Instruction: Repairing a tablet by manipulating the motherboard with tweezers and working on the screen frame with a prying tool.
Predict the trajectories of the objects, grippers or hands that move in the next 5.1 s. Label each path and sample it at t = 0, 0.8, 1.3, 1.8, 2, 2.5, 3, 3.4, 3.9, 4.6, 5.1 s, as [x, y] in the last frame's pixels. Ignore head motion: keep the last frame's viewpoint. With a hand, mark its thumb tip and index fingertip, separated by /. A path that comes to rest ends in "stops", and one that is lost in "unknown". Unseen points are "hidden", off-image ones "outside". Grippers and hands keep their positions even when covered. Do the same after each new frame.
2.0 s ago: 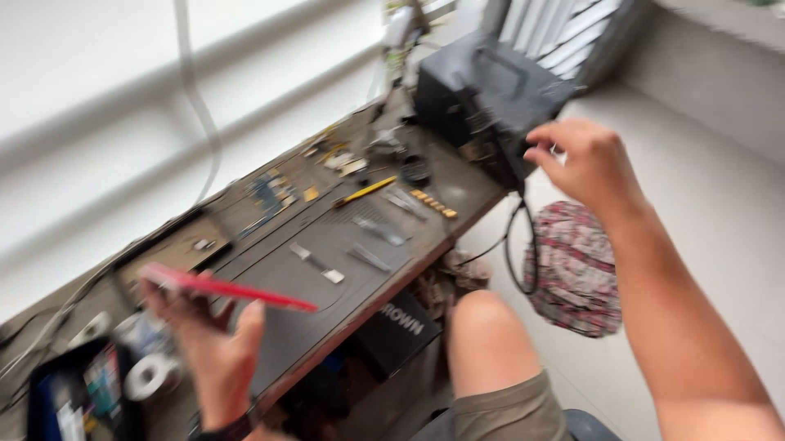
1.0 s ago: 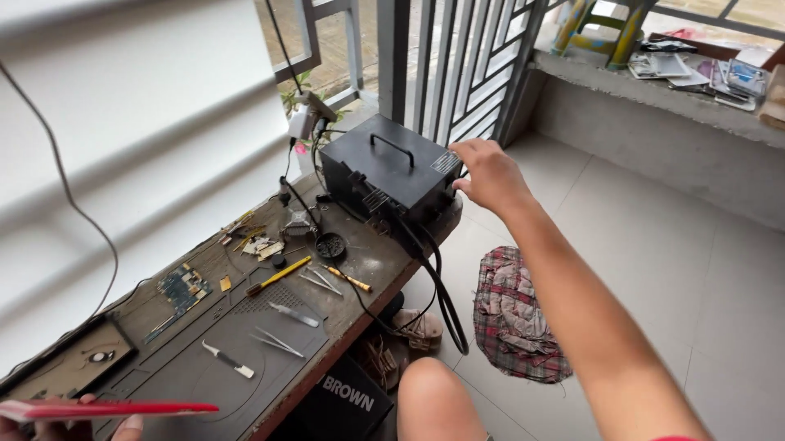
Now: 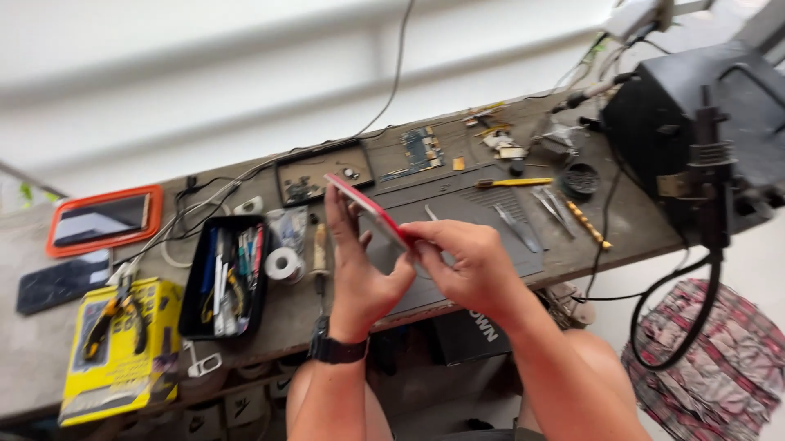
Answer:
red and white tablet: [372, 220] [370, 220] [375, 213] [383, 219] [382, 220] [377, 227] [376, 230] [383, 229] [384, 235] [377, 230] [377, 232]
thin metal prying tool: [433, 217] [433, 217] [433, 217] [433, 217] [433, 217] [433, 217] [440, 235] [443, 253] [446, 253] [458, 246] [459, 246]
left hand: [411, 255]/[324, 184] [404, 256]/[322, 184] [408, 255]/[333, 177] [418, 255]/[362, 173] [413, 256]/[361, 176] [394, 247]/[338, 172] [402, 260]/[348, 176] [406, 267]/[364, 183] [399, 261]/[353, 177] [403, 256]/[342, 184] [407, 254]/[345, 185]
right hand: [418, 240]/[400, 233] [413, 245]/[399, 235] [419, 249]/[403, 230] [428, 250]/[415, 232] [424, 250]/[413, 235] [463, 232]/[458, 221] [466, 246]/[456, 228] [463, 245]/[463, 250] [458, 253]/[461, 250] [415, 244]/[429, 245] [413, 246]/[427, 244]

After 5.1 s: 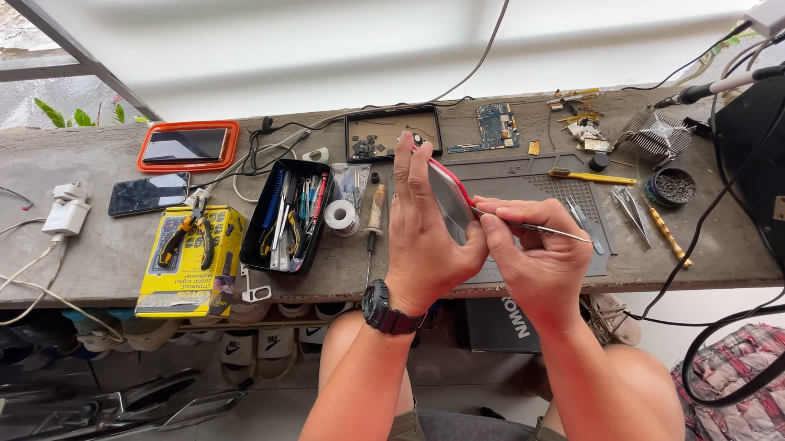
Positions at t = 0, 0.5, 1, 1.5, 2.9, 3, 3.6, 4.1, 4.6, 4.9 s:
red and white tablet: [449, 196] [455, 201] [459, 209] [484, 211] [474, 212] [474, 212] [478, 216] [477, 216] [476, 220] [486, 225]
left hand: [473, 225]/[428, 142] [483, 223]/[433, 147] [486, 229]/[453, 164] [513, 231]/[488, 170] [507, 231]/[479, 178] [508, 232]/[479, 178] [511, 235]/[484, 184] [512, 231]/[482, 180] [505, 243]/[483, 186] [519, 259]/[458, 168]
right hand: [482, 217]/[498, 218] [480, 219]/[490, 226] [501, 225]/[519, 219] [522, 229]/[542, 231] [515, 242]/[534, 248] [516, 239]/[536, 244] [518, 232]/[542, 231] [511, 230]/[531, 237] [514, 231]/[532, 229] [524, 267]/[546, 274]

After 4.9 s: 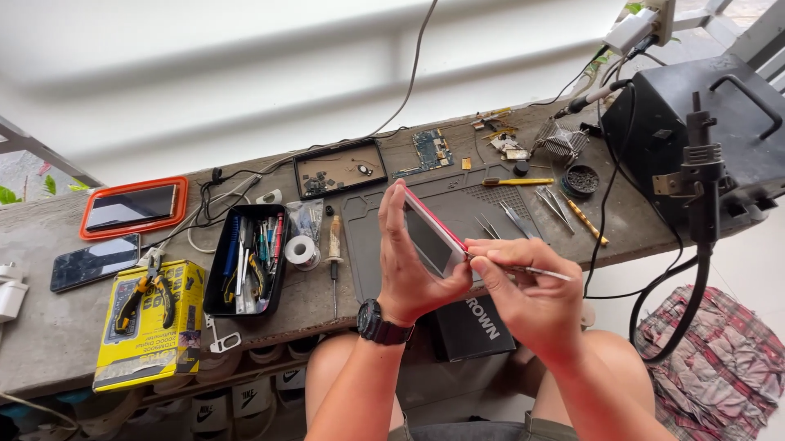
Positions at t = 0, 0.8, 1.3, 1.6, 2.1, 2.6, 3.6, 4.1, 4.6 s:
red and white tablet: [432, 233] [424, 232] [464, 241] [467, 237] [471, 242] [465, 234] [467, 235] [454, 233] [461, 234]
thin metal prying tool: [520, 267] [513, 263] [552, 270] [553, 267] [550, 250] [541, 256] [541, 231] [533, 255] [533, 249]
left hand: [466, 258]/[399, 187] [464, 244]/[395, 193] [493, 255]/[450, 201] [496, 257]/[460, 201] [493, 258]/[465, 199] [493, 254]/[464, 199] [490, 261]/[463, 201] [486, 254]/[446, 195] [487, 254]/[458, 200]
right hand: [469, 263]/[487, 265] [467, 253]/[481, 257] [501, 262]/[514, 267] [503, 260]/[518, 261] [507, 255]/[523, 255] [495, 244]/[510, 248] [494, 232]/[511, 234] [488, 243]/[504, 247] [482, 234]/[499, 241]

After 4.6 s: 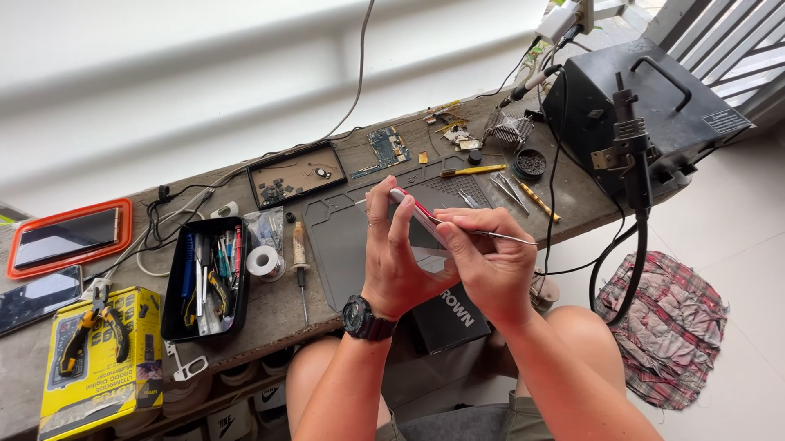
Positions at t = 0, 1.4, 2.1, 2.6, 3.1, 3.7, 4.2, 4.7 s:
thin metal prying tool: [488, 233] [475, 226] [475, 211] [477, 210] [475, 211] [475, 213] [483, 210] [467, 212]
right hand: [439, 224]/[455, 229] [427, 216]/[444, 220] [426, 207]/[442, 210] [431, 206]/[446, 209] [428, 208]/[443, 211] [432, 204]/[446, 209] [440, 205]/[457, 210] [424, 202]/[442, 209]

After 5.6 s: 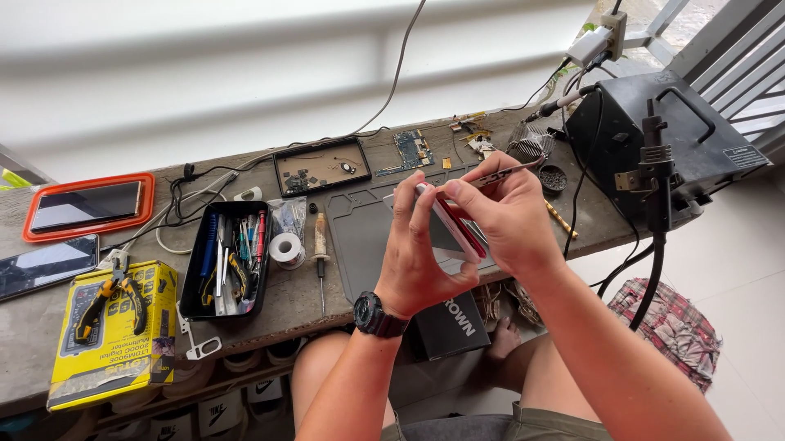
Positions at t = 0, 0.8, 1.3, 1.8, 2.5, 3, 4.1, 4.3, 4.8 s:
red and white tablet: [444, 224] [440, 222] [450, 227] [450, 226] [452, 200] [414, 207] [412, 196] stops
thin metal prying tool: [497, 176] [486, 216] [495, 209] hidden hidden hidden [492, 209] [493, 215] [493, 217]
left hand: [469, 253]/[432, 183] [476, 256]/[426, 184] [477, 262]/[434, 186] [478, 265]/[444, 190] [434, 222]/[417, 206] [451, 246]/[395, 197] [465, 255]/[379, 183] stops
right hand: [449, 181]/[465, 183] [450, 212]/[448, 198] [458, 215]/[447, 203] [465, 209]/[452, 190] [483, 246]/[473, 222] [450, 263]/[445, 247] [502, 190]/[463, 199] [464, 216]/[465, 209] [461, 219]/[468, 215]

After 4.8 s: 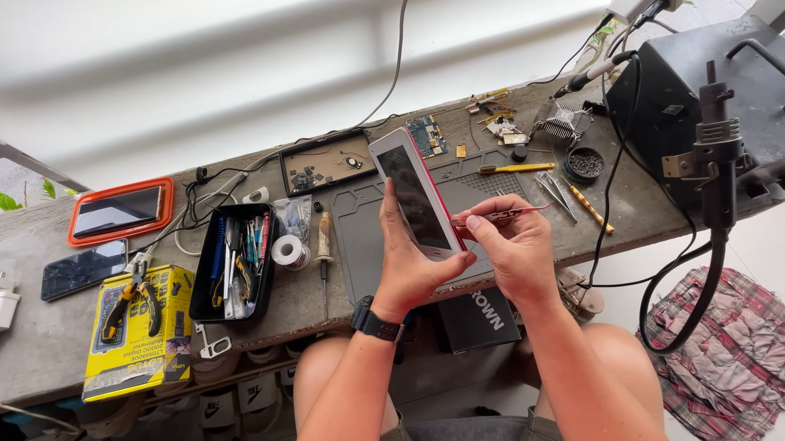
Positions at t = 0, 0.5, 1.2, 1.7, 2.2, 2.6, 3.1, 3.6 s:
red and white tablet: [416, 196] [417, 199] [422, 199] [433, 207] [438, 207] stops
thin metal prying tool: [502, 214] [500, 220] [517, 230] [513, 217] [520, 211] [521, 211] [525, 218] [519, 211]
left hand: [474, 260]/[382, 178] [476, 260]/[384, 179] [477, 258]/[393, 176] [487, 274]/[404, 181] [492, 276]/[410, 181] [491, 276]/[409, 181] [498, 281]/[423, 183] [488, 280]/[417, 185]
right hand: [465, 217]/[473, 212] [470, 217]/[477, 217] [486, 219]/[492, 223] [479, 210]/[486, 212] [481, 205]/[490, 207] [480, 209]/[491, 211] [488, 213]/[498, 215] [484, 206]/[494, 210]

